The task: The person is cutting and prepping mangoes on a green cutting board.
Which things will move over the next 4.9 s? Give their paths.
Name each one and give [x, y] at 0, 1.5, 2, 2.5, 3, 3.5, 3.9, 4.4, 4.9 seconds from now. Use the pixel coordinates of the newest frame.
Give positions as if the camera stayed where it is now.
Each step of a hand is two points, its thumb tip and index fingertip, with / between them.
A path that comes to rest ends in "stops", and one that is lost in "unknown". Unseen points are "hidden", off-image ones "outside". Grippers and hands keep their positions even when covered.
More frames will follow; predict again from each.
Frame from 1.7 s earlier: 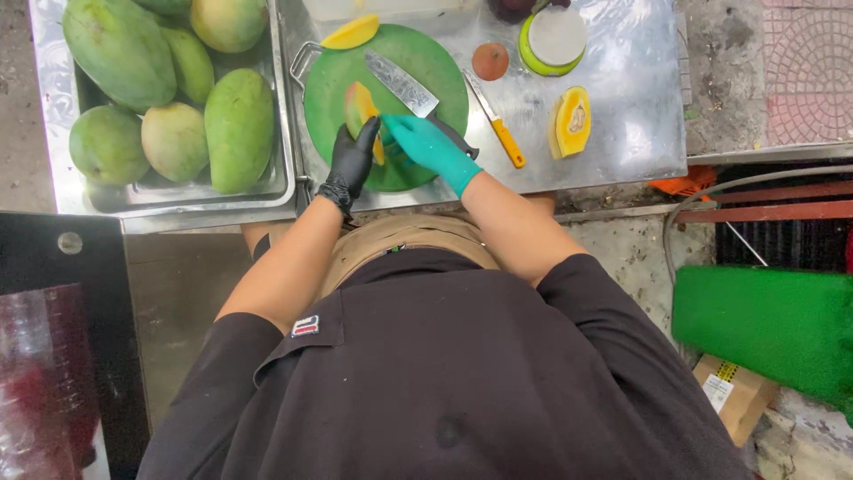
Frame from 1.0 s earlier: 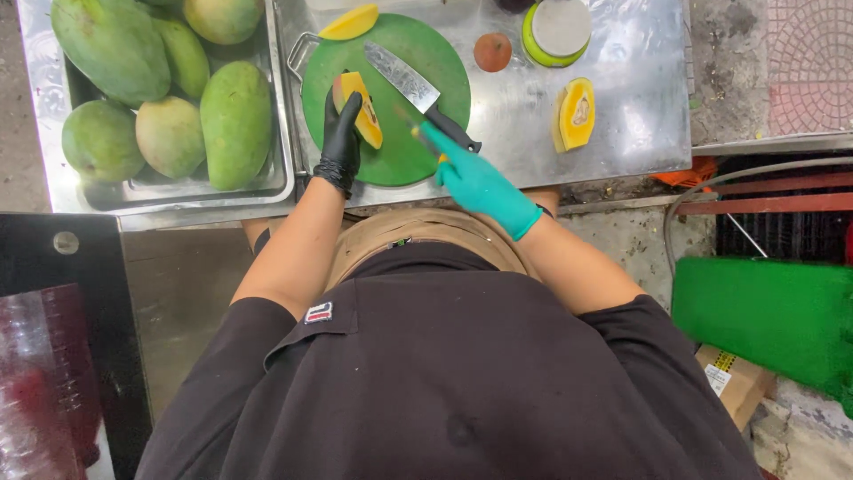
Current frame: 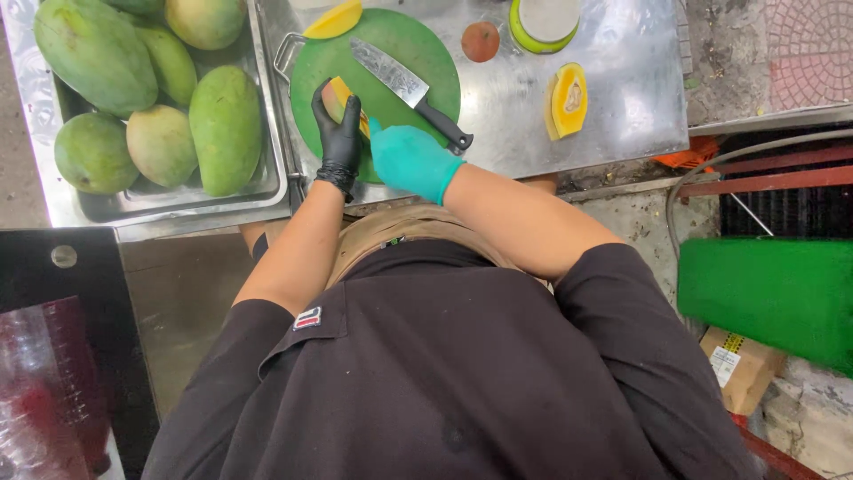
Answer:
small yellow-handled knife: [372, 129] [384, 120] [390, 123] [394, 120] [434, 83] [423, 74] stops
large black-handled knife: [413, 95] [413, 95] [413, 95] [413, 95] [413, 95] [413, 94] [414, 150] [396, 149] [397, 142]
left hand: [358, 101]/[331, 82] [345, 103]/[331, 75] [341, 111]/[330, 77] [340, 115]/[335, 82] [332, 91]/[323, 73] [341, 99]/[321, 73] [342, 104]/[317, 82] [346, 104]/[314, 82] [346, 93]/[317, 87]
right hand: [381, 153]/[374, 127] [405, 122]/[375, 108] [412, 125]/[374, 110] [415, 124]/[379, 113] [438, 94]/[423, 71] [426, 132]/[412, 96] [436, 170]/[415, 143] [418, 180]/[399, 147] [421, 187]/[400, 138]

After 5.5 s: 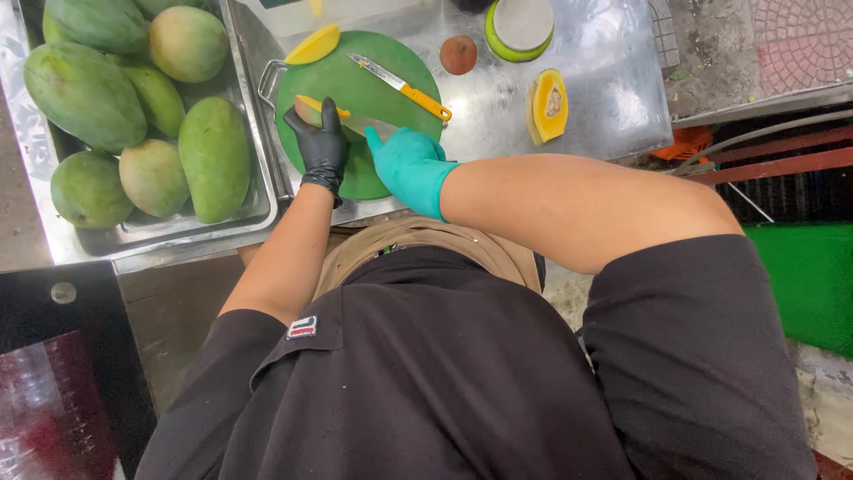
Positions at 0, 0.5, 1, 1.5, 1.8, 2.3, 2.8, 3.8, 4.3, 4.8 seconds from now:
mango piece with green-red skin: [317, 111] [330, 126] [352, 130] [345, 130] [394, 135] [440, 125] [411, 115] [369, 99] [372, 106] [365, 115]
large black-handled knife: [377, 132] [389, 114] [421, 108] stops
left hand: [329, 100]/[302, 100] [323, 120]/[312, 104] [340, 127]/[329, 87] [339, 125]/[327, 93] [385, 126]/[378, 90] [439, 124]/[430, 82] [420, 114]/[397, 72] [367, 98]/[353, 58] [372, 105]/[357, 64] [362, 110]/[353, 73]
right hand: [403, 172]/[372, 128] [404, 145]/[378, 116] [362, 136]/[360, 114] [363, 138]/[367, 126] [413, 145]/[410, 130] [459, 137]/[452, 110] [420, 116]/[416, 86] [380, 109]/[373, 111] [383, 112]/[378, 118] [378, 117]/[380, 123]

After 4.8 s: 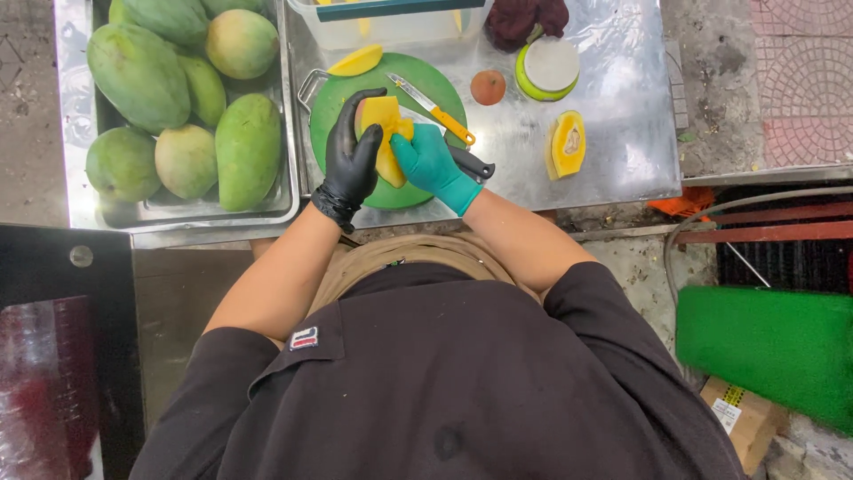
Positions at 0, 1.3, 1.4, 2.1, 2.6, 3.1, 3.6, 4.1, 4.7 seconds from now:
small yellow-handled knife: [433, 109] [433, 109] [435, 114] [452, 87] [438, 128] [441, 130] [443, 133] [441, 125] [433, 130]
left hand: [380, 129]/[377, 95] [384, 130]/[384, 100] [377, 133]/[375, 100] [376, 136]/[382, 109] [370, 139]/[381, 119] [367, 141]/[376, 122] [369, 142]/[373, 125] [373, 142]/[373, 122] [366, 141]/[368, 121]
right hand: [395, 138]/[396, 144] [420, 138]/[423, 153] [432, 137]/[442, 139] [468, 112]/[462, 90] [456, 139]/[446, 130] [458, 138]/[459, 132] [458, 142]/[460, 136] [457, 133]/[458, 128] [441, 138]/[444, 135]

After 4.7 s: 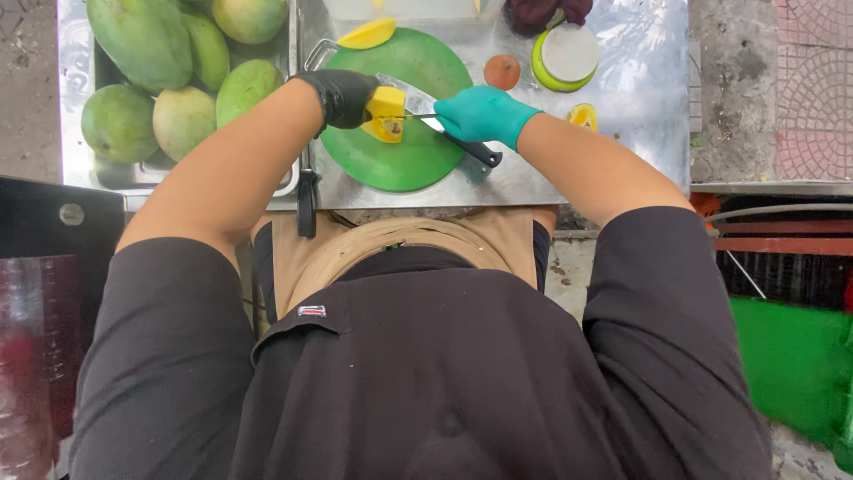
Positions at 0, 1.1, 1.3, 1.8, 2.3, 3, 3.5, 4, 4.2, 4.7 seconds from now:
mango piece with green-red skin: [385, 113] [384, 130] [385, 130] [376, 130] [380, 118] [392, 116] [398, 151] [409, 154] [410, 158] [396, 143]
small yellow-handled knife: [433, 116] [423, 139] [419, 147] [468, 118] [439, 100] stops
large black-handled knife: [441, 121] [441, 121] [441, 121] [441, 121] [441, 121] [441, 121] [441, 121] [441, 121] [441, 121] [453, 136]
small mango seed chunk: hidden hidden hidden hidden hidden [422, 127] [479, 110] hidden hidden hidden
left hand: [364, 122]/[367, 101] [388, 138]/[389, 115] [386, 138]/[384, 112] [379, 143]/[368, 115] [386, 132]/[376, 101] [395, 126]/[380, 99] [389, 144]/[378, 131] [399, 158]/[389, 139] [399, 160]/[391, 140] [390, 141]/[375, 122]
right hand: [442, 125]/[445, 121] [429, 147]/[433, 145] [437, 160]/[434, 153] [466, 132]/[468, 112] [395, 121]/[391, 128] [419, 129]/[414, 145] [459, 122]/[463, 111] unknown

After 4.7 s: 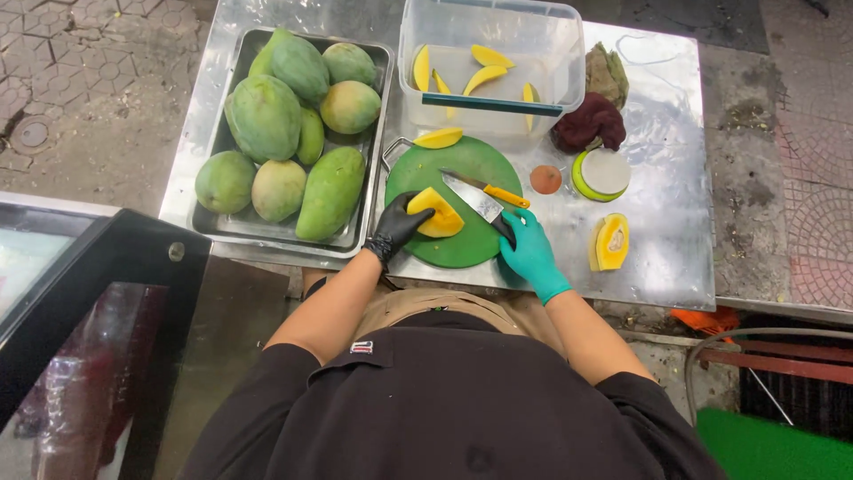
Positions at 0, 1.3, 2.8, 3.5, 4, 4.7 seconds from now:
mango piece with green-red skin: [436, 213] [429, 186] [410, 175] [433, 129] [428, 164] [437, 162]
large black-handled knife: [490, 212] [476, 214] [462, 240] [480, 218] [481, 220] [507, 225]
left hand: [432, 211]/[420, 194] [430, 195]/[418, 180] [417, 190]/[401, 180] [423, 151]/[422, 129] [435, 183]/[418, 167] [435, 175]/[432, 157]
right hand: [502, 240]/[507, 213] [488, 233]/[486, 216] [471, 256]/[475, 254] [482, 246]/[483, 247] [482, 238]/[476, 238] [504, 253]/[501, 252]

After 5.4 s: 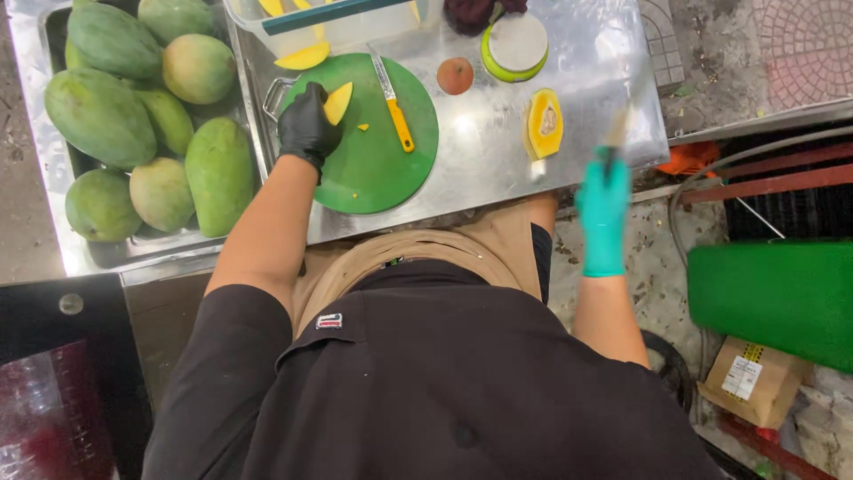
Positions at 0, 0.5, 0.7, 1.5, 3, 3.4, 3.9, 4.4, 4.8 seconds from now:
mango piece with green-red skin: [337, 103] [354, 101] [350, 106] [362, 146] [354, 149] [343, 147] outside stops
large black-handled knife: [614, 139] [499, 161] [498, 159] [480, 131] [441, 128] stops
yellow mango wedge: [304, 57] [304, 57] [304, 57] [304, 57] [304, 57] [304, 57] [314, 38] [327, 60] [304, 8]
left hand: [343, 115]/[322, 97] [355, 119]/[342, 95] [352, 119]/[341, 98] [354, 155]/[353, 139] [363, 164]/[340, 142] [357, 147]/[341, 127] [313, 21]/[305, 33] [338, 78]/[312, 64] [322, 40]/[302, 29]
right hand: [610, 164]/[610, 154] [498, 188]/[493, 188] [493, 191]/[502, 175] [497, 145]/[511, 114] [369, 139]/[376, 127] [366, 122]/[352, 120] [406, 9]/[392, 14] [388, 163]/[370, 148] [378, 138]/[373, 133]

